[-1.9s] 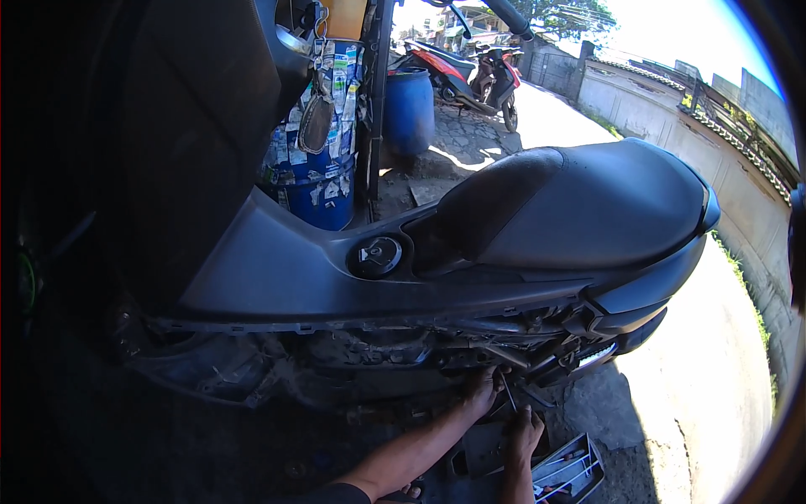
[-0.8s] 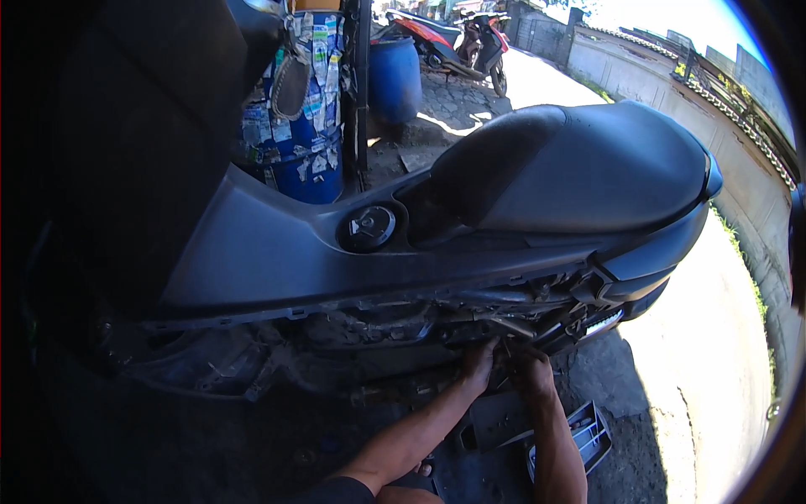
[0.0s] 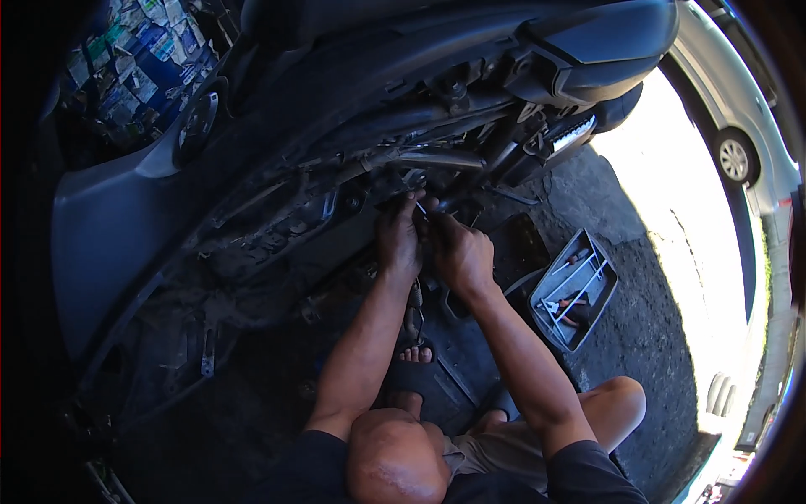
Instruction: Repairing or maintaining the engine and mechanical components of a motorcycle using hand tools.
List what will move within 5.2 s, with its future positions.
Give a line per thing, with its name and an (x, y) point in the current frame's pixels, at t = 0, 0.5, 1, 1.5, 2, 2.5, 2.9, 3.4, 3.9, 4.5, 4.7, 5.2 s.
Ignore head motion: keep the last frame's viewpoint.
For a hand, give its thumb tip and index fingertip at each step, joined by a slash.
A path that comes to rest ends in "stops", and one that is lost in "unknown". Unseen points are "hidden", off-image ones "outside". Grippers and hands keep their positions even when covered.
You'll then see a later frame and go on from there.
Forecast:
silver metal wrench: (424, 212) (420, 208) (426, 206) (435, 226) (450, 205) (449, 206) (449, 200) (446, 200) (439, 211) (429, 209) (428, 209) (449, 214)
left hand: (411, 194)/(423, 193) (403, 192)/(419, 189) (405, 191)/(418, 188) (417, 201)/(431, 204) (445, 211)/(447, 204) (441, 210)/(444, 203) (427, 203)/(427, 193) (414, 207)/(418, 198) (388, 204)/(388, 200) stops
right hand: (435, 231)/(436, 219) (429, 235)/(431, 214) (433, 222)/(422, 208) (450, 243)/(451, 236) (459, 227)/(465, 226) (453, 233)/(462, 222) (449, 219)/(461, 217) (455, 213)/(453, 214) (439, 228)/(444, 232) (440, 224)/(446, 229) (439, 222)/(445, 226) (464, 227)/(457, 223)

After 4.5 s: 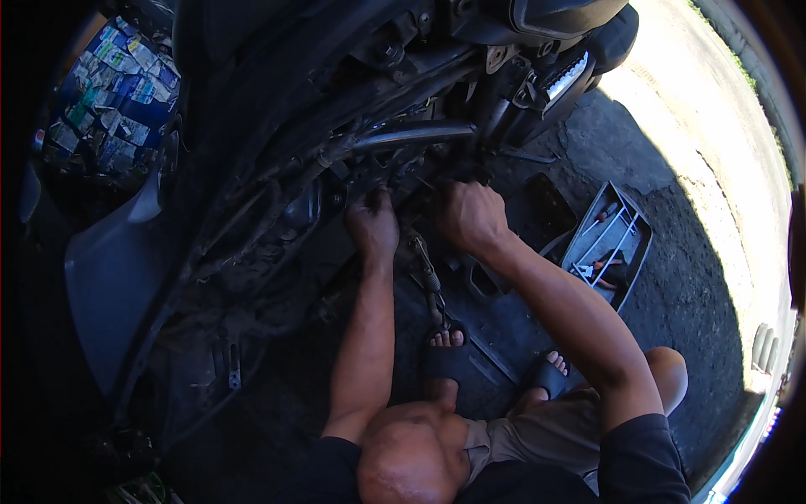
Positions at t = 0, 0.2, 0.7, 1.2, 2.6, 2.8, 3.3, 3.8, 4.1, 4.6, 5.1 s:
silver metal wrench: (429, 186) (429, 186) (453, 188) (528, 205) hidden hidden hidden hidden hidden hidden hidden
left hand: (382, 190)/(385, 186) (380, 188)/(384, 184) (384, 192)/(388, 188) (474, 260)/(464, 235) (473, 256)/(451, 225) (472, 255)/(450, 225) (472, 255)/(450, 227) (472, 255)/(450, 228) (472, 255)/(450, 229) (472, 255)/(449, 228) (469, 264)/(461, 254)
right hand: (443, 200)/(452, 204) (442, 198)/(451, 201) (470, 199)/(464, 195) (530, 214)/(514, 206) (442, 194)/(428, 183) (442, 189)/(427, 180) (446, 186)/(435, 174) (450, 183)/(442, 172) (449, 188)/(439, 173) (445, 190)/(437, 175) (419, 228)/(411, 217)

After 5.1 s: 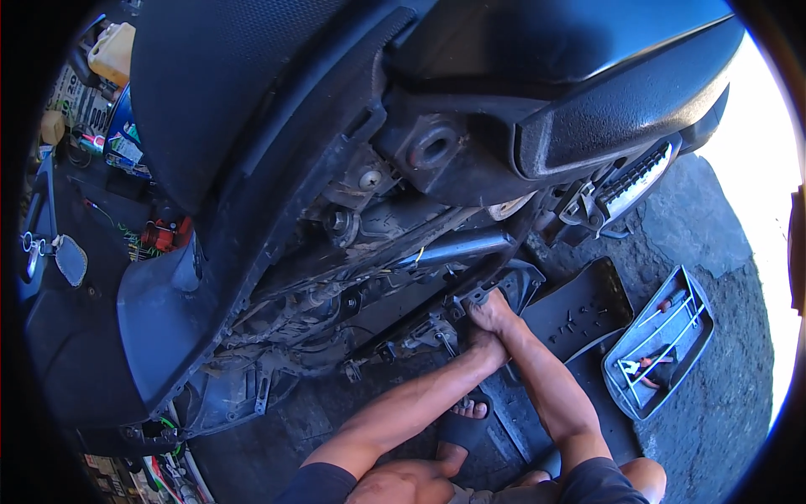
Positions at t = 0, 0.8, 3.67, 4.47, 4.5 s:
left hand: (512, 339)/(507, 325) (497, 355)/(495, 350) (461, 279)/(462, 270) (477, 284)/(478, 274) (477, 284)/(478, 274)
right hand: (464, 300)/(457, 287) (461, 315)/(467, 298) (474, 294)/(468, 286) (491, 319)/(491, 317) (492, 319)/(492, 318)

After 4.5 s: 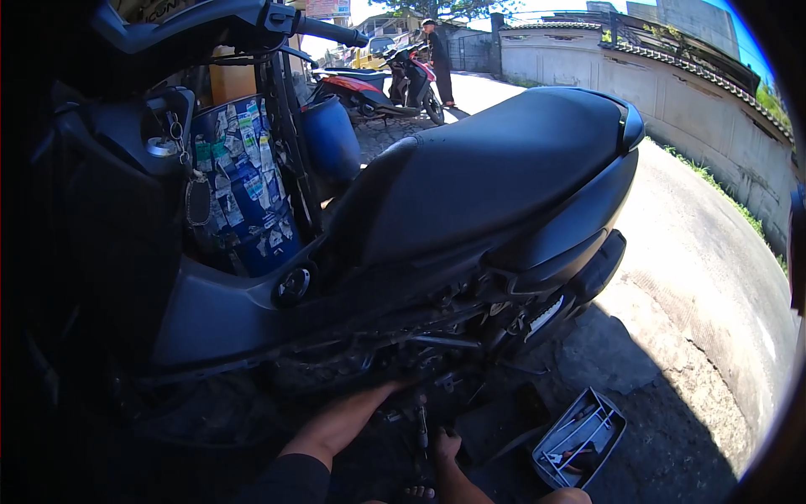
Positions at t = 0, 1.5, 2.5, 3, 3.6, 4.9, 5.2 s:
left hand: (435, 395)/(434, 391) (437, 350)/(436, 342) (427, 442)/(427, 435) (394, 388)/(393, 380) (392, 393)/(387, 385) (396, 383)/(397, 379) (400, 381)/(401, 375)
right hand: (439, 428)/(437, 428) (431, 429)/(438, 435) (454, 405)/(453, 402) (446, 409)/(443, 407) (431, 377)/(430, 373) (416, 365)/(419, 363) (415, 364)/(419, 364)

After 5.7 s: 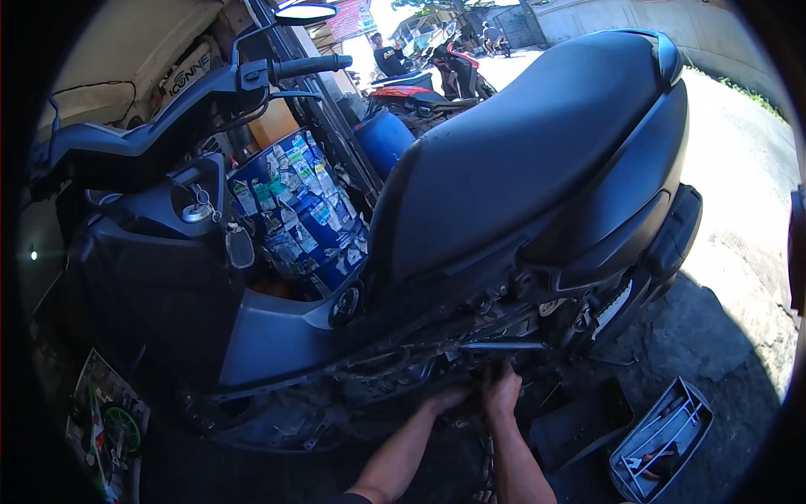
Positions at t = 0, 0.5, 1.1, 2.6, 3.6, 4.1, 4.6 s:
left hand: (479, 385)/(481, 381) (460, 395)/(456, 390) (449, 392)/(441, 387) (435, 395)/(447, 411) (437, 398)/(448, 408) (436, 395)/(445, 403) (433, 391)/(442, 401)
right hand: (491, 368)/(499, 362) (493, 366)/(498, 360) (493, 367)/(491, 370) (494, 374)/(484, 374) (458, 369)/(463, 376) (456, 368)/(459, 377) (454, 369)/(455, 380)

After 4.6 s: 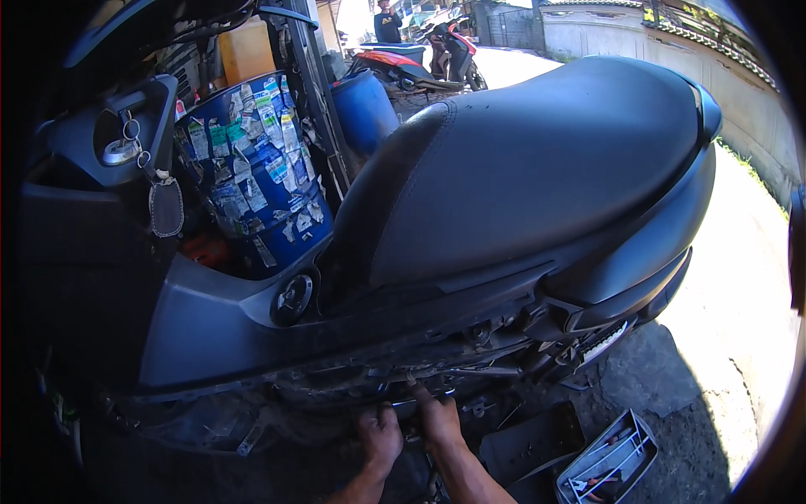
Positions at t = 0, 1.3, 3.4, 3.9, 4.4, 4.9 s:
silver metal wrench: (409, 402) (417, 400) (421, 409) (420, 408) (446, 401) (449, 402)
left hand: (386, 404)/(395, 414) (382, 406)/(387, 422) (388, 404)/(390, 413) (388, 404)/(388, 413) (421, 388)/(424, 389) (435, 389)/(440, 391)
right hand: (413, 383)/(410, 393) (457, 383)/(442, 387) (470, 376)/(473, 373) (473, 370)/(474, 370) (471, 374)/(470, 372) (470, 378)/(466, 379)

